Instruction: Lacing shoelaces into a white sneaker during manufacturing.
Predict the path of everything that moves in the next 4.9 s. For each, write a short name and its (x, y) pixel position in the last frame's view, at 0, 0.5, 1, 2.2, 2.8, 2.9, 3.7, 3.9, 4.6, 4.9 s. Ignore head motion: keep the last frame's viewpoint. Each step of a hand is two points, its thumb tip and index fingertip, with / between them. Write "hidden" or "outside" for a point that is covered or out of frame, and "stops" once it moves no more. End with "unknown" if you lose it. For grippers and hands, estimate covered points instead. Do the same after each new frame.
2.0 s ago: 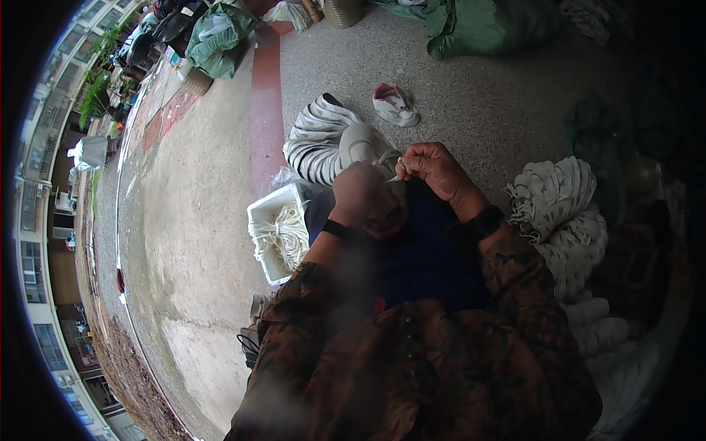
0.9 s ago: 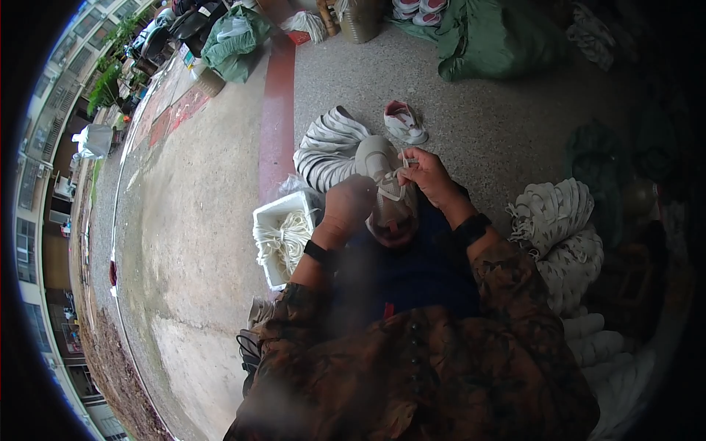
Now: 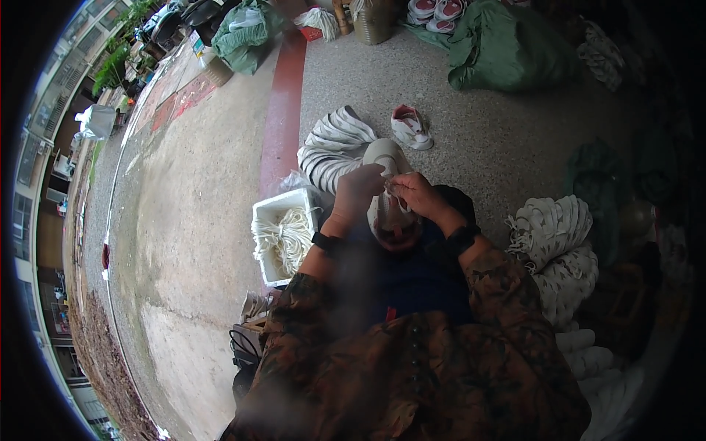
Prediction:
white sneaker with pink accents: (390, 201) (391, 200) (386, 194) (393, 194) (393, 194) (396, 194) (387, 188) stops
flat white shoelace: (390, 192) (389, 191) (390, 160) (432, 241) (445, 219) (459, 206) (404, 191) (401, 197) (407, 191) (406, 187)
left hand: (380, 182)/(384, 177) (380, 192)/(383, 184) (402, 238)/(403, 211) (372, 183)/(367, 177) (371, 177)/(366, 168) (377, 176)/(371, 163) (415, 224)/(412, 218) stops
right hand: (391, 187)/(390, 192) (390, 184)/(393, 190) (359, 93)/(364, 105) (665, 212)/(604, 181) (676, 138)/(609, 124) unknown

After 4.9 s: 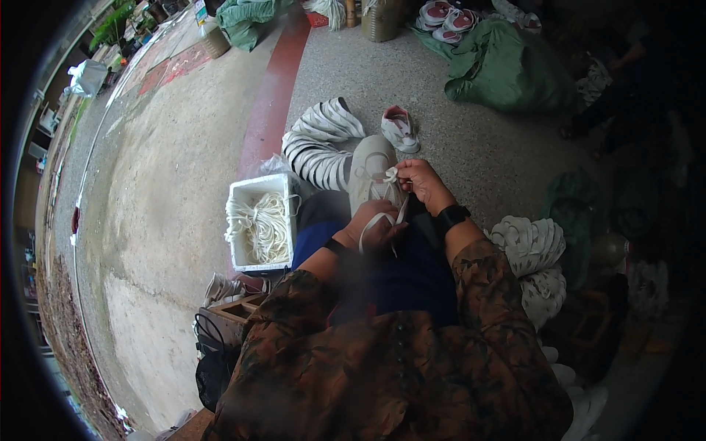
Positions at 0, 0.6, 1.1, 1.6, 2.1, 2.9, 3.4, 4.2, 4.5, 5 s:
flat white shoelace: (393, 187) (391, 183) (394, 184) (395, 183) (380, 223) (386, 225) (385, 221) (389, 217) (387, 221) (372, 189)
left hand: (401, 226)/(398, 221) (403, 224)/(397, 221) (403, 224)/(398, 220) (405, 224)/(398, 220) (396, 227)/(399, 219) (417, 253)/(409, 267) (413, 285)/(403, 276) (418, 283)/(409, 271) (420, 289)/(407, 279) (266, 211)/(288, 229)
right hand: (396, 172)/(395, 169) (393, 166)/(389, 162) (401, 172)/(405, 172) (404, 164)/(408, 168) (366, 173)/(370, 172) (373, 169)/(372, 171) (380, 180)/(376, 177) (410, 196)/(409, 197) (399, 212)/(397, 208) (456, 162)/(451, 167)

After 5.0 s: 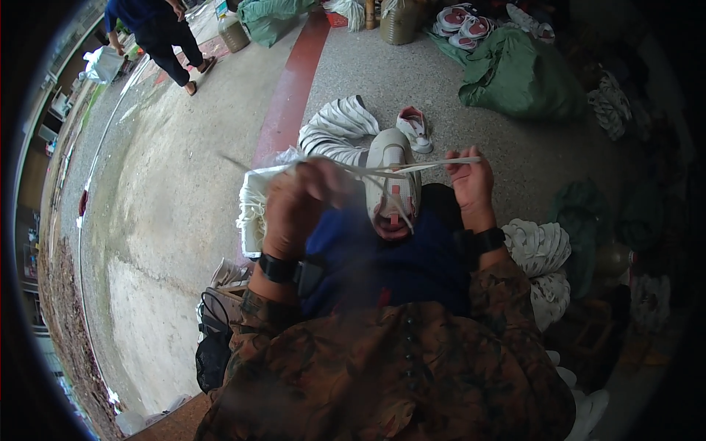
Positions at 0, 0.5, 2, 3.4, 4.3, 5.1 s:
flat white shoelace: (392, 171) (392, 179) (380, 185) (383, 187) (394, 177) (400, 179)
left hand: (294, 176)/(313, 197) (277, 230)/(276, 233) (301, 258)/(302, 255) (294, 250)/(292, 246) (179, 242)/(179, 242) (369, 222)/(365, 224)
right hand: (470, 156)/(465, 160) (483, 228)/(485, 225) (461, 203)/(461, 201) (464, 202)/(466, 205) (565, 231)/(566, 234) (425, 199)/(429, 199)

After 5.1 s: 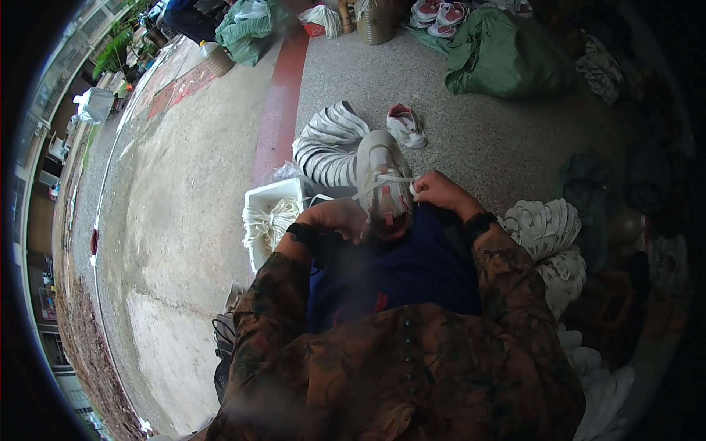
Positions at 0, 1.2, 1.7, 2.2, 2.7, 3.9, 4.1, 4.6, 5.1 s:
white sneaker with pink accents: (385, 184) (384, 185) (383, 184) (378, 174) (376, 168) (382, 179) stops
left hand: (363, 227)/(359, 230) (364, 185)/(367, 188) (366, 184)/(369, 189) (371, 184)/(365, 188) (377, 186)/(371, 184) (413, 225)/(420, 215) (415, 232)/(423, 222) (425, 258)/(434, 250) (410, 266)/(423, 258)
right hand: (416, 195)/(421, 195) (396, 178)/(403, 177) (402, 182)/(403, 179) (390, 186)/(392, 186) (367, 182)/(364, 180) (338, 256)/(347, 250) (337, 250)/(347, 245) (355, 250)/(362, 246) (345, 252)/(342, 251)

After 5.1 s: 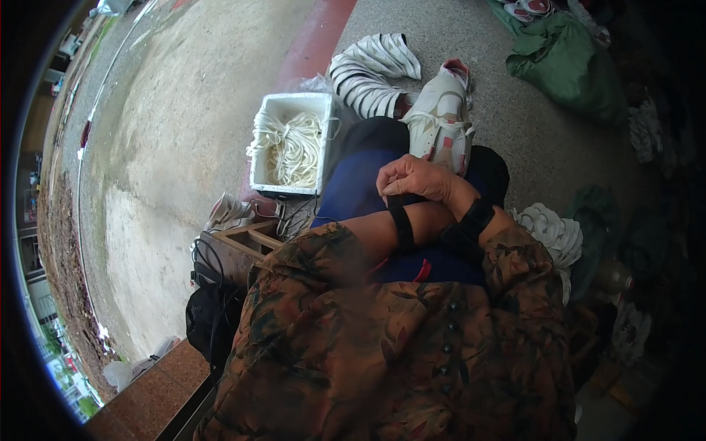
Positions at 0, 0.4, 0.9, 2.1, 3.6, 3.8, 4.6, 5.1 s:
left hand: (449, 234)/(463, 230) (446, 233)/(459, 230) (447, 238)/(457, 235) (455, 239)/(461, 234) (444, 231)/(458, 226) (443, 230)/(456, 223) (462, 206)/(466, 203) (446, 155)/(447, 155)
right hand: (386, 196)/(383, 195) (392, 212)/(387, 210) (390, 205)/(389, 198) (395, 214)/(393, 208) (383, 205)/(379, 202) (387, 200)/(383, 194) (394, 211)/(391, 207) (413, 179)/(421, 180)

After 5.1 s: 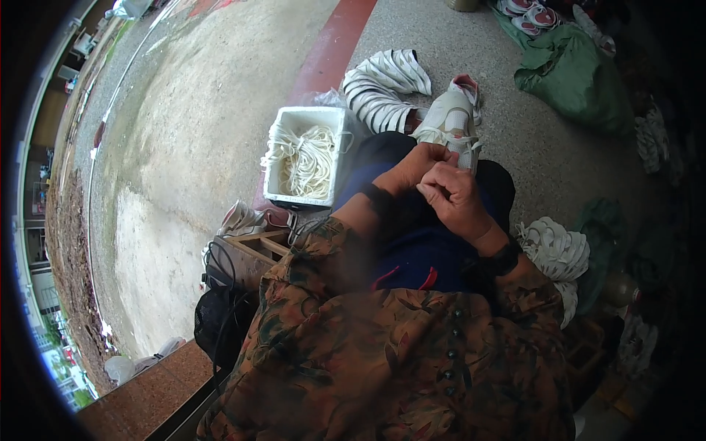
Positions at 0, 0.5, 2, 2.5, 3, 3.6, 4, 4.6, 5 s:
left hand: (451, 169)/(452, 168) (432, 123)/(432, 123) (466, 177)/(465, 168) (493, 248)/(502, 234) (483, 209)/(477, 207) (488, 222)/(485, 223) (478, 241)/(490, 227) (478, 238)/(495, 222) (482, 241)/(493, 234)
right hand: (418, 191)/(426, 192) (388, 209)/(400, 189) (453, 139)/(454, 134) unknown

